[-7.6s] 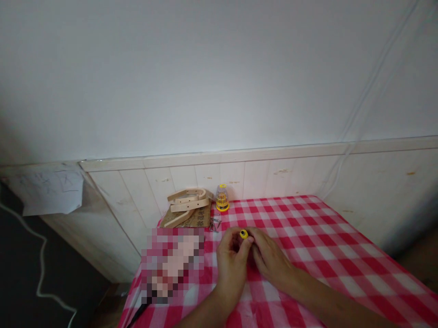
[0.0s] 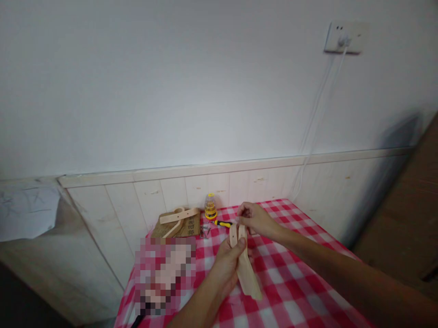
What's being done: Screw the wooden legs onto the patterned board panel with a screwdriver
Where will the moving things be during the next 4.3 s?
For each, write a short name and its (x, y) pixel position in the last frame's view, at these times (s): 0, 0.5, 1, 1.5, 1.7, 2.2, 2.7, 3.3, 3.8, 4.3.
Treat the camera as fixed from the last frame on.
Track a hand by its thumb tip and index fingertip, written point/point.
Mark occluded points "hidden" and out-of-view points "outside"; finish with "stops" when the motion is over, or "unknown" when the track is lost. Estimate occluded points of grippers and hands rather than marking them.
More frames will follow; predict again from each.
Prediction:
curved wooden leg: (234, 257) (239, 260) (238, 262) (238, 267) (239, 273) (238, 266) (238, 264) (237, 260) (236, 256) (237, 252)
curved wooden leg: (248, 261) (248, 257) (245, 261) (245, 267) (245, 273) (245, 266) (247, 263) (247, 259) (245, 254) (245, 249)
curved wooden leg: (179, 216) (179, 216) (179, 216) (179, 216) (176, 215) (180, 200) (213, 197) (267, 235) (253, 248) (252, 247)
right hand: (237, 218)/(240, 215) (237, 224)/(244, 231) (231, 214)/(234, 220) (188, 214)/(188, 206) (184, 216)/(186, 210) (190, 202)/(189, 197) (215, 187)/(213, 180) (255, 214)/(261, 208) (244, 229)/(248, 223) (252, 235)/(250, 230)

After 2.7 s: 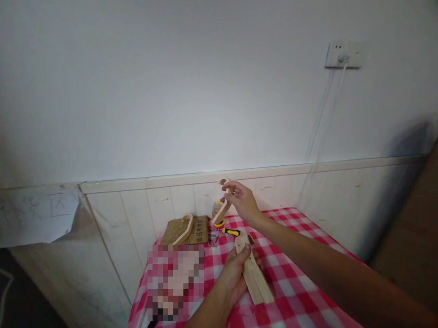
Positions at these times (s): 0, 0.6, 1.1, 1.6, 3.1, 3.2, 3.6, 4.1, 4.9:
curved wooden leg: (248, 273) (247, 269) (246, 265) (247, 261) (236, 256) (235, 257) (240, 266) (239, 264) (238, 261)
curved wooden leg: (257, 272) (256, 268) (254, 263) (254, 258) (243, 253) (242, 253) (249, 264) (248, 261) (246, 258)
curved wooden leg: (223, 204) (277, 244) (263, 257) (262, 256) (250, 250) (249, 250) (258, 262) (256, 259) (254, 254)
curved wooden leg: (186, 231) (186, 231) (186, 231) (186, 231) (186, 231) (186, 231) (186, 231) (181, 236) (228, 213)
left hand: (251, 243)/(250, 242) (254, 251)/(251, 240) (254, 248)/(249, 234) (270, 266)/(263, 245) (252, 246)/(246, 242) (252, 247)/(247, 242) (253, 250)/(248, 240) (238, 232)/(244, 239) (251, 248)/(246, 241)
right hand: (225, 194)/(222, 187) (264, 223)/(269, 216) (253, 237)/(257, 232) (261, 244)/(259, 238) (273, 211)/(277, 210) (270, 209)/(275, 207) (205, 220)/(204, 220) (180, 225)/(183, 220) (223, 208)/(218, 203)

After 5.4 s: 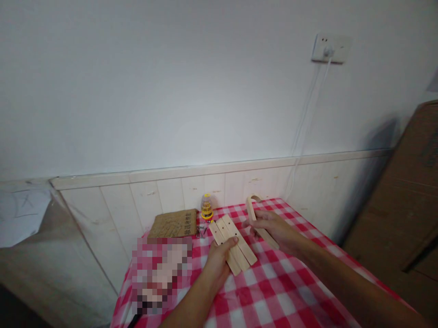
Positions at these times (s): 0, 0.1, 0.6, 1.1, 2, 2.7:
curved wooden leg: (224, 248) (224, 248) (223, 247) (225, 244) (229, 256) (228, 258)
curved wooden leg: (231, 245) (231, 245) (229, 243) (232, 241) (237, 255) (236, 256)
curved wooden leg: (239, 241) (240, 241) (236, 238) (239, 236) (246, 252) (246, 253)
curved wooden leg: (258, 224) (258, 225) (243, 233) (246, 232) (252, 247) (254, 251)
left hand: (238, 237)/(234, 230) (238, 237)/(233, 230) (239, 238)/(234, 227) (244, 239)/(241, 231) (236, 235)/(235, 230) (227, 229)/(231, 232)
right hand: (248, 222)/(249, 224) (249, 221)/(250, 225) (242, 229)/(235, 224) (238, 248)/(239, 227) (245, 234)/(239, 225) (252, 224)/(252, 223)

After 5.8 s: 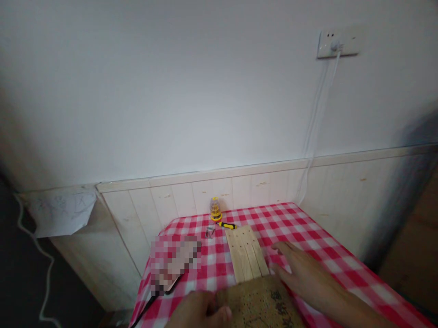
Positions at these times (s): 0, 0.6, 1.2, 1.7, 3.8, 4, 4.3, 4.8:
curved wooden leg: (235, 254) (235, 254) (235, 254) (235, 254) (235, 254) (235, 254) (235, 254) (231, 242)
curved wooden leg: (243, 253) (243, 253) (243, 253) (243, 253) (243, 253) (243, 253) (243, 253) (237, 238)
curved wooden leg: (250, 251) (250, 251) (250, 251) (250, 251) (250, 251) (250, 251) (250, 251) (241, 233)
brown patterned board panel: (260, 310) (252, 292) stops
yellow screwdriver bit case: (216, 210) (215, 209) (243, 204) stops
smartphone with black cable: (177, 263) (177, 263) (177, 263) (177, 263) (183, 226) (179, 230) stops
right hand: (271, 262)/(268, 254) (213, 209)/(218, 204) (239, 202)/(243, 201) (253, 224)/(256, 222) unknown

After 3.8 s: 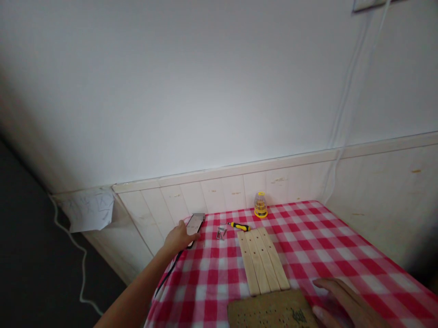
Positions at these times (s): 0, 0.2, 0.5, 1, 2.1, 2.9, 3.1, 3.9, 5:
yellow and black screwdriver: (240, 226) (240, 226) (240, 226) (240, 226) (241, 232) (245, 240) stops
curved wooden leg: (248, 262) (248, 262) (248, 262) (244, 247) (228, 212) (215, 224) (216, 221) (221, 219) (218, 220)
curved wooden leg: (257, 261) (257, 261) (257, 261) (251, 243) (232, 207) (215, 218) (218, 215) (221, 215) (217, 215)
curved wooden leg: (266, 259) (266, 259) (266, 259) (255, 238) (235, 202) (216, 213) (219, 210) (220, 210) (216, 210)
curved wooden leg: (274, 257) (274, 257) (274, 257) hidden (238, 198) (216, 208) (219, 205) (219, 205) (216, 206)
left hand: (195, 232)/(186, 227) (198, 237)/(191, 234) (229, 281)/(226, 283) (255, 278)/(257, 277) (240, 241)/(241, 228) (215, 236)/(216, 232) (212, 234)/(207, 222) (219, 235)/(213, 219) (216, 235)/(208, 220)

